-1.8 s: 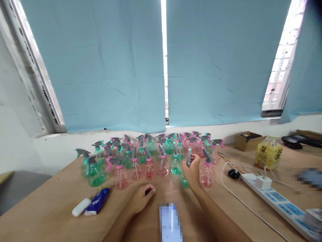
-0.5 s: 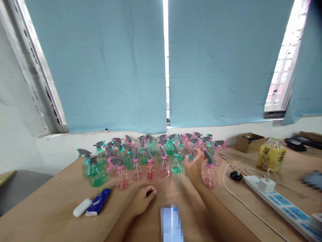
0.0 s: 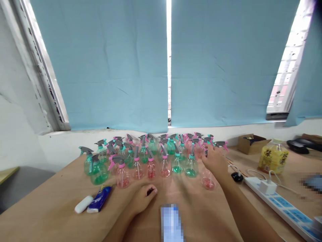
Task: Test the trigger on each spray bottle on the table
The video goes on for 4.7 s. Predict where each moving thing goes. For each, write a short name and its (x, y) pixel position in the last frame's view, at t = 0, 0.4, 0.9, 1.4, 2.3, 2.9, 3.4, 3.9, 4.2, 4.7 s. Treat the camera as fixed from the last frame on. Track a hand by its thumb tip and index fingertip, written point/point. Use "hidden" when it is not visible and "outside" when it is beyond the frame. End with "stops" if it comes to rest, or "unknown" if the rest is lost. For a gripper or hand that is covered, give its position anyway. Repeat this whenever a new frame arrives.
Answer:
pink spray bottle: (208, 175) (188, 176) (171, 182) (170, 184) (170, 183) (171, 183) (170, 184) (169, 185) (180, 183) (207, 174)
right hand: (205, 153)/(206, 148) (191, 159)/(188, 153) (166, 165)/(165, 158) (166, 171)/(161, 171) (166, 171)/(159, 167) (166, 172)/(160, 169) (166, 172)/(160, 169) (165, 173)/(160, 171) (178, 167)/(176, 165) (204, 162)/(208, 156)

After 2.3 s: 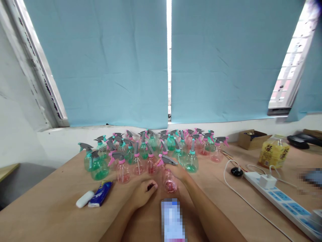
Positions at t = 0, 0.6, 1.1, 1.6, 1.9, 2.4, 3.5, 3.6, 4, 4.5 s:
pink spray bottle: (170, 179) (170, 179) (170, 179) (169, 180) (180, 178) (207, 170) (206, 167) stops
pink spray bottle: (123, 170) (123, 170) (123, 170) (123, 170) (123, 170) (123, 170) (123, 170) (123, 170) (129, 172) (138, 175)
left hand: (157, 185)/(157, 190) (157, 185)/(157, 190) (157, 185)/(157, 190) (157, 185)/(157, 190) (157, 185)/(157, 191) (156, 186)/(156, 191) (127, 167)/(102, 164) (127, 167)/(103, 164) unknown
right hand: (166, 167)/(159, 163) (166, 167)/(159, 165) (166, 167)/(159, 164) (165, 168)/(160, 166) (177, 163)/(175, 161) (203, 157)/(208, 151) (187, 162)/(192, 152) (186, 164)/(190, 154) (186, 164)/(191, 155) (181, 170)/(180, 161)

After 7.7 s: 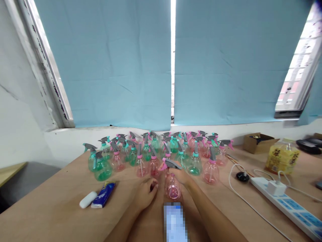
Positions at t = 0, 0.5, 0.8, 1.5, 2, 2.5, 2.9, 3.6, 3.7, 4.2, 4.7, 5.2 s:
pink spray bottle: (172, 184) (171, 183) (165, 183) (147, 183) (123, 175) stops
pink spray bottle: (141, 166) (141, 166) (141, 166) (141, 166) (140, 168) (139, 169) (142, 173) (170, 180) (174, 181) stops
left hand: (157, 185)/(159, 185) (155, 187)/(159, 185) (156, 187)/(157, 173) (151, 189)/(146, 171) (126, 179)/(121, 168) (123, 183)/(116, 171) (130, 192)/(134, 185) (159, 189)/(162, 180) (163, 190)/(166, 180) (159, 181)/(162, 182) stops
right hand: (169, 173)/(162, 171) (167, 172)/(163, 170) (162, 169)/(160, 167) (150, 174)/(148, 163) (136, 155)/(132, 152) (139, 160)/(136, 154) (143, 163)/(138, 159) (166, 166)/(168, 160) (167, 167)/(169, 156) (166, 172)/(163, 171) (165, 172)/(161, 170) (168, 171)/(161, 169)

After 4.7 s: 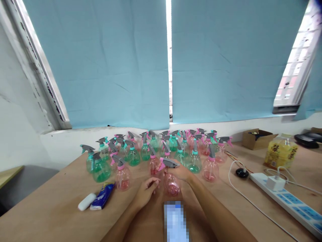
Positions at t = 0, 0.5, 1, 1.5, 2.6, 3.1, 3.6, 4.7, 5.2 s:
pink spray bottle: (172, 182) (172, 182) (172, 183) (172, 182) (171, 182) (159, 182) (146, 170) (137, 170) (138, 169)
left hand: (159, 181)/(161, 183) (159, 182)/(161, 183) (160, 183)/(162, 184) (160, 183)/(162, 185) (161, 184)/(162, 190) (156, 183)/(157, 201) (160, 195)/(163, 184) (162, 196)/(164, 196) (162, 194)/(165, 192)
right hand: (164, 172)/(161, 169) (167, 171)/(160, 169) (166, 171)/(162, 170) (167, 170)/(161, 168) (166, 170)/(162, 168) (156, 166)/(156, 167) (148, 155)/(149, 161) (135, 159)/(137, 151) (153, 152)/(153, 151)

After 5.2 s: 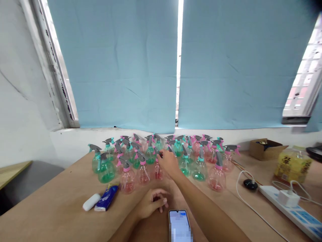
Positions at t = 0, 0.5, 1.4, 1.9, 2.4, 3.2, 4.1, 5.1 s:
pink spray bottle: (159, 169) (168, 179) (176, 185) (174, 186) (174, 187) (175, 188) (171, 184) (159, 169)
left hand: (168, 199)/(170, 197) (166, 202)/(161, 205) (167, 202)/(162, 204) (167, 201)/(161, 204) (167, 201)/(162, 204) (169, 200)/(162, 205) (168, 196)/(165, 203) (164, 187)/(161, 177)
right hand: (159, 155)/(159, 154) (171, 161)/(169, 160) (169, 172)/(163, 171) (170, 174)/(164, 173) (170, 176)/(164, 174) (170, 175)/(164, 175) (164, 171)/(161, 168) (162, 159)/(164, 149)

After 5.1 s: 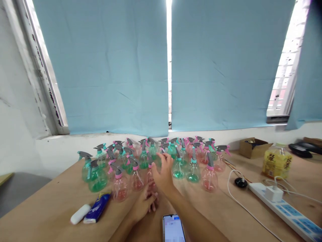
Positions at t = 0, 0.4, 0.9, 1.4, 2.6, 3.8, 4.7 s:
pink spray bottle: (166, 169) (166, 171) (172, 181) (169, 190) (168, 192) (167, 192) (167, 178)
left hand: (158, 193)/(156, 183) (158, 192)/(154, 180) (157, 192)/(154, 180) (157, 193)/(154, 181) (159, 195)/(160, 192) (155, 194)/(153, 196) (156, 194)/(155, 198)
right hand: (155, 164)/(156, 153) (164, 163)/(162, 159) (171, 166)/(173, 162) (165, 179)/(158, 177) (163, 180)/(159, 180) (163, 180)/(160, 182) (166, 172)/(167, 160)

